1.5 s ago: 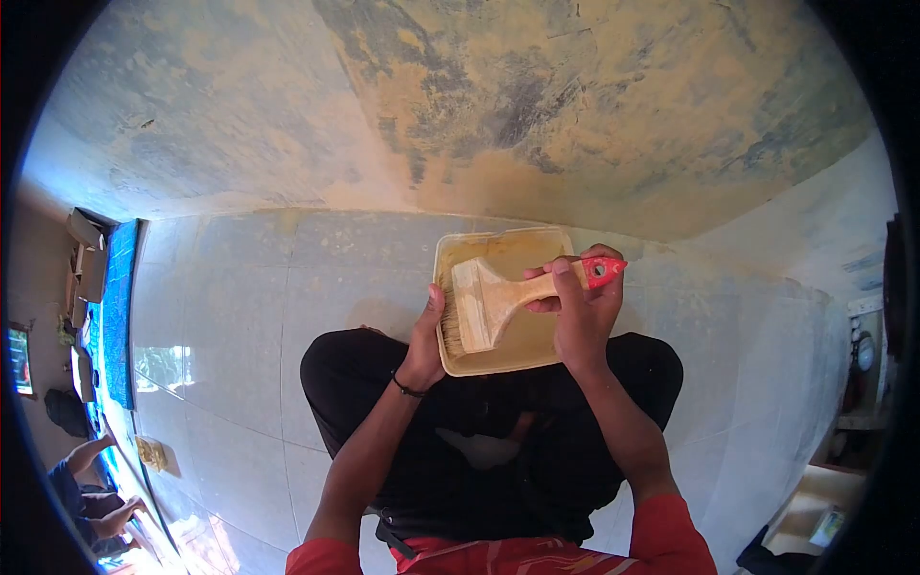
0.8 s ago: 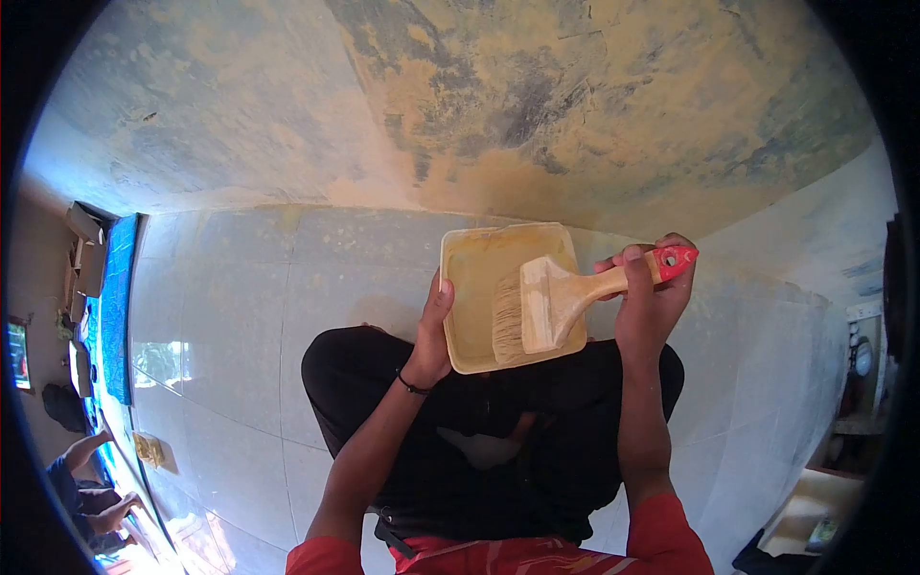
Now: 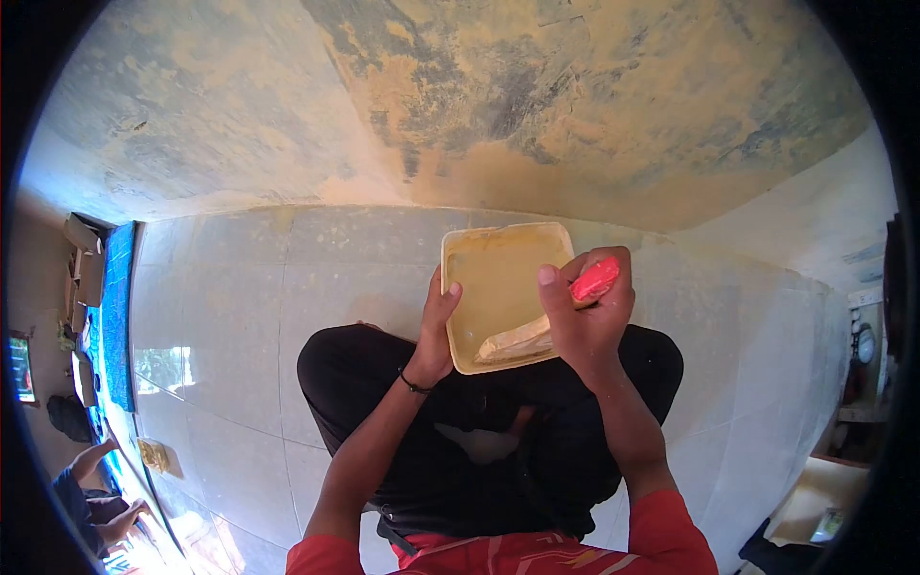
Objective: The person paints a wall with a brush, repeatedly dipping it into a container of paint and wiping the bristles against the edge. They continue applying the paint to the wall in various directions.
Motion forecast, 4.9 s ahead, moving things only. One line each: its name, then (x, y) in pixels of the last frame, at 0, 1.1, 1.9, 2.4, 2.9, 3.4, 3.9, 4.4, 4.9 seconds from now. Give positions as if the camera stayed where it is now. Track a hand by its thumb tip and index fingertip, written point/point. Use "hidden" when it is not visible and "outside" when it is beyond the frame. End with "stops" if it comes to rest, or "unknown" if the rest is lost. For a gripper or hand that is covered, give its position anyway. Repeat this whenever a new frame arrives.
wide wooden paintbrush with red handle tip: (538, 332) (495, 334) (303, 149) (244, 46) hidden hidden (160, 32) (308, 206) (322, 222)
square cream plastic paint container: (507, 296) (504, 294) (464, 292) (480, 300) (473, 294) (473, 294) (475, 292) (498, 305) (490, 280)
left hand: (456, 286)/(468, 264) (446, 282)/(459, 257) (414, 289)/(410, 258) (429, 298)/(426, 260) (418, 294)/(422, 255) (417, 292)/(421, 256) (421, 290)/(424, 253) (453, 291)/(445, 256) (445, 273)/(448, 251)
right hand: (546, 270)/(580, 274) (513, 344)/(527, 277) (291, 147)/(300, 126) (222, 28)/outside unknown

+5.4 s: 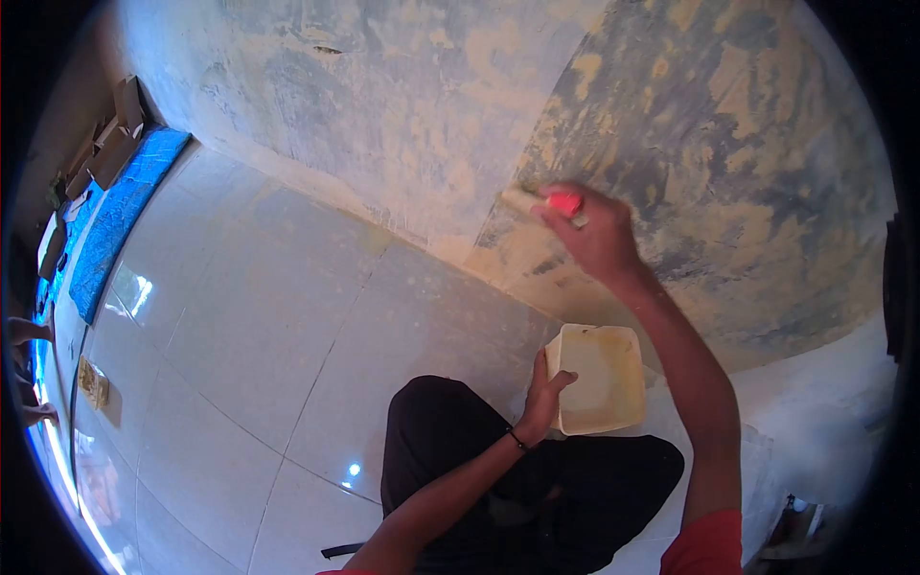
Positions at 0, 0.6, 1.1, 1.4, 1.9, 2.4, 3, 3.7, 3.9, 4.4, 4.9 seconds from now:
wide wooden paintbrush with red handle tip: (535, 204) (649, 145) (509, 282) (503, 273) (588, 231) (607, 164) (454, 260) (539, 164) (629, 36) hidden (557, 30)
square cream plastic paint container: (597, 379) (606, 403) (607, 423) (605, 421) (605, 411) (601, 405) (594, 405) (598, 398) stops
left hand: (571, 373)/(557, 348) (580, 395)/(563, 363) (594, 411)/(572, 375) (596, 407)/(573, 375) (590, 404)/(571, 374) (583, 398)/(564, 370) (585, 385)/(557, 357) (586, 395)/(558, 362) stops
right hand: (540, 211)/(547, 190) (638, 185)/(642, 177) (508, 284)/(511, 272) (504, 275)/(507, 266) (596, 233)/(601, 217) (621, 174)/(633, 152) (457, 261)/(462, 252) (548, 155)/(556, 142) (649, 13)/(655, 0) unknown

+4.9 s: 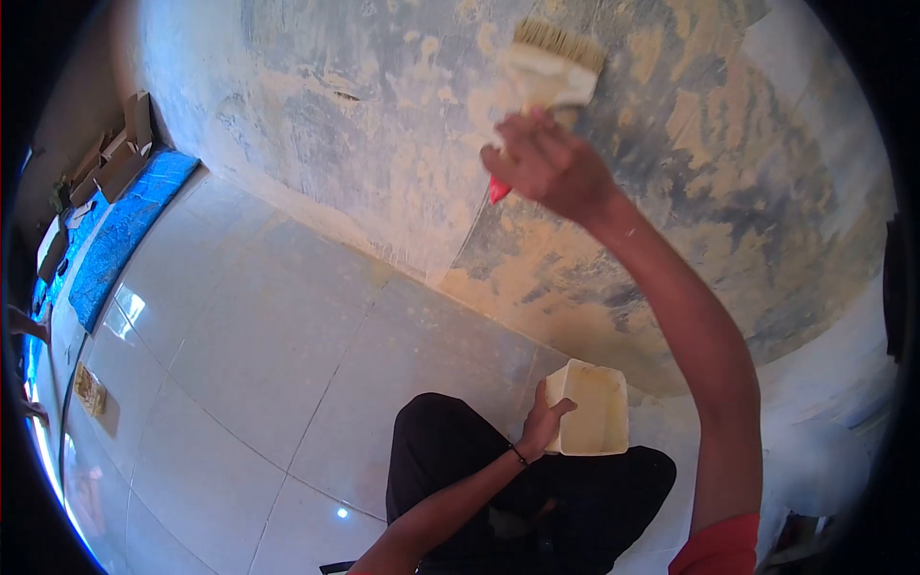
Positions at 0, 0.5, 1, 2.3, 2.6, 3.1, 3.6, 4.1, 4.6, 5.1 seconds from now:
wide wooden paintbrush with red handle tip: (540, 98) (454, 258) (427, 295) (485, 118) (518, 30) (503, 94) (431, 240) (408, 283) (409, 296) (482, 259)
left hand: (569, 405)/(548, 383) (571, 398)/(545, 378) (579, 429)/(571, 404) (566, 399)/(543, 375) (565, 404)/(543, 378) (568, 405)/(549, 381) (568, 403)/(551, 386) (582, 406)/(563, 382) (582, 397)/(556, 373) (575, 403)/(553, 379)
right hand: (507, 149)/(499, 148) (429, 308)/(426, 295) (405, 342)/(410, 329) (462, 162)/(455, 166) (518, 19)/(500, 18) (471, 153)/(472, 152) (396, 307)/(406, 283) (383, 336)/(391, 318) (395, 322)/(398, 324) (491, 278)/(487, 279)

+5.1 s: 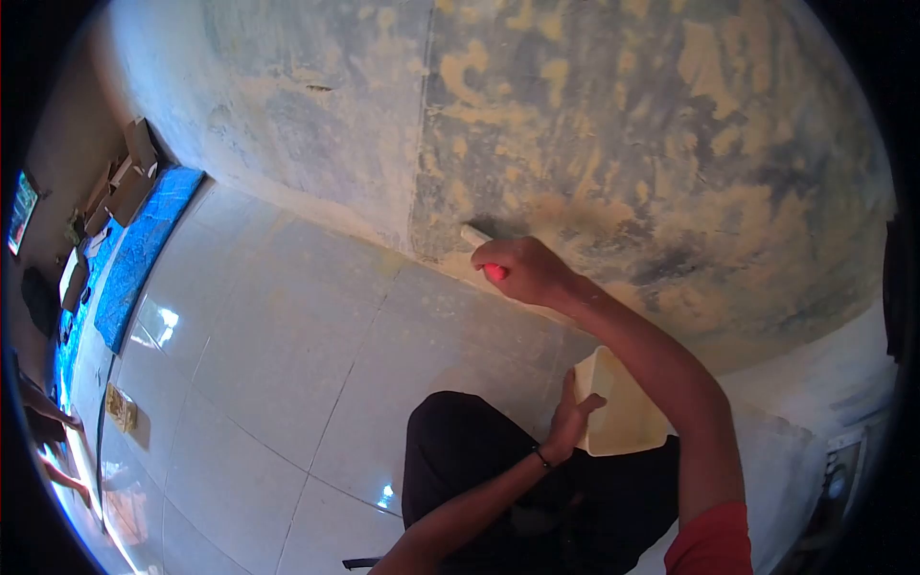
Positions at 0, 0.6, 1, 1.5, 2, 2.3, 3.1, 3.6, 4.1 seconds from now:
wide wooden paintbrush with red handle tip: (480, 244) (703, 357) (660, 385) (659, 381) (650, 383) (639, 387) (641, 394) (682, 368) (692, 371)
square cream plastic paint container: (618, 404) (614, 397) (602, 378) (602, 382) (596, 385) (602, 393) stops
left hand: (599, 397)/(577, 369) (587, 398)/(581, 365) (571, 387)/(573, 368) (569, 387)/(575, 371) (564, 392)/(563, 370) (571, 397)/(572, 374) (576, 392)/(577, 375) stops
right hand: (492, 266)/(488, 266) (744, 342)/(743, 331) (684, 370)/(684, 363) (691, 361)/(689, 358) (678, 364)/(675, 363) (667, 368)/(663, 367) (676, 370)/(672, 368) (720, 377)/(718, 368) (740, 388)/(735, 377)

